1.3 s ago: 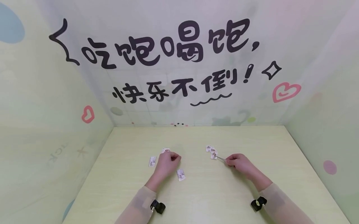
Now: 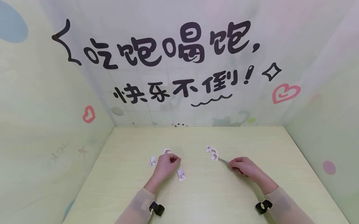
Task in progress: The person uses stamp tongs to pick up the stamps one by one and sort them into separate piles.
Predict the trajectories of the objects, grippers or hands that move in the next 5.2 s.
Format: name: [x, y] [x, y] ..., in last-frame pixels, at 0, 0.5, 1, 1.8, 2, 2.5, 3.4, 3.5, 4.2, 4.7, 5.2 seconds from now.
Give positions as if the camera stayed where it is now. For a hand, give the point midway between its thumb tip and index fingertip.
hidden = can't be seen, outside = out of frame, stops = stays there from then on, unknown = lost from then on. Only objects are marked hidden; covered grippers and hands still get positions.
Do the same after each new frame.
metal stamp tongs: [225, 161] [222, 161] [204, 158] [181, 155] [178, 153] [175, 152] [175, 152] [175, 153] [176, 153] [176, 153] [186, 156]
white stamp with reddish picture: hidden hidden [169, 154] [169, 154] [169, 154] [169, 154] [169, 154] [169, 154] [169, 154] [169, 153] [177, 152]
left hand: [175, 160] [169, 161] [159, 160] [158, 153] [160, 153] [161, 155] [161, 154] [161, 154] [161, 154] [160, 153] [167, 151]
right hand: [222, 165] [218, 162] [201, 161] [178, 156] [176, 155] [173, 154] [173, 154] [173, 154] [173, 155] [173, 154] [184, 158]

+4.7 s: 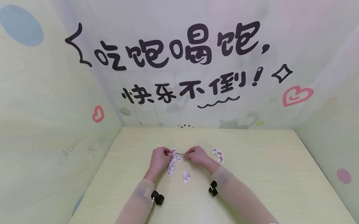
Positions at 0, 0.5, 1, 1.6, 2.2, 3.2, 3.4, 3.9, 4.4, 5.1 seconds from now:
metal stamp tongs: [181, 154] [191, 157] [211, 170] [213, 171] [214, 170] [210, 168] [211, 168] stops
white stamp with reddish picture: [174, 154] [182, 154] [201, 166] [205, 168] [205, 168] [204, 169] stops
left hand: [166, 154] [172, 152] [192, 165] [195, 169] [195, 168] [194, 167] [196, 168] stops
right hand: [179, 155] [189, 159] [209, 172] [212, 174] [210, 172] [208, 169] [208, 170] [207, 173] stops

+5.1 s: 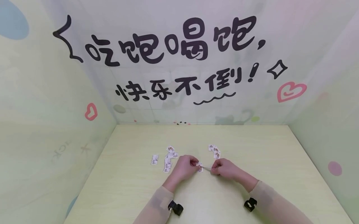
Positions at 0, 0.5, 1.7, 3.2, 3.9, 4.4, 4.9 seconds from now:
metal stamp tongs: [207, 168] [216, 161] [221, 159] [224, 158] [219, 157] [203, 157] [190, 156]
white stamp with reddish picture: [200, 167] [207, 159] [212, 156] stops
left hand: [193, 165] [191, 161] [191, 161] [191, 161] [177, 160] [163, 161] [160, 155]
right hand: [206, 171] [212, 164] [217, 161] [219, 161] [213, 159] [200, 159] [187, 157]

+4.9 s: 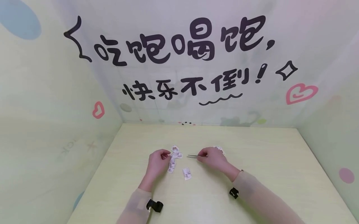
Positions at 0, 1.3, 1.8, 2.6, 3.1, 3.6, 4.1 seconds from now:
metal stamp tongs: [194, 156] [184, 148] [184, 149] [184, 150] [191, 152] [209, 167] [210, 168]
white stamp with reddish picture: [175, 149] [175, 150] [176, 150] [176, 150] [182, 151] [197, 166] [197, 168]
left hand: [165, 155] [170, 151] [170, 152] [170, 151] [175, 149] [191, 162] [189, 166]
right hand: [191, 158] [181, 149] [181, 150] [181, 150] [189, 153] [207, 169] [207, 170]

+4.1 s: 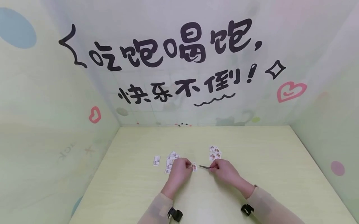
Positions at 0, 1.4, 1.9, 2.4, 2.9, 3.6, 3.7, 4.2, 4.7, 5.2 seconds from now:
metal stamp tongs: [206, 167] [207, 171] [210, 173] [211, 173] [224, 163] [230, 151] stops
white stamp with reddish picture: [194, 167] [201, 171] [202, 172] [203, 172] [214, 158] [222, 147] stops
left hand: [186, 166] [194, 170] [196, 172] [196, 172] [194, 165] [183, 162] [181, 163] [178, 169] [177, 172] [177, 173]
right hand: [204, 169] [206, 174] [208, 175] [209, 175] [219, 164] [227, 153] stops

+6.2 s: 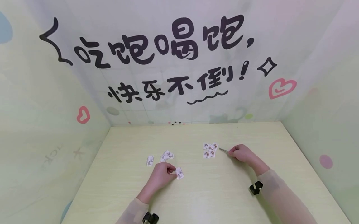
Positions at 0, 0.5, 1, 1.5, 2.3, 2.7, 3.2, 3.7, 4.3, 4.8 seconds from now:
metal stamp tongs: [225, 151] [226, 153] [225, 156] [224, 162] [207, 168] [196, 170] [188, 166] stops
right hand: [223, 154] [223, 156] [223, 159] [222, 163] [204, 170] [194, 171] [185, 167] [185, 168] [185, 170] [187, 170]

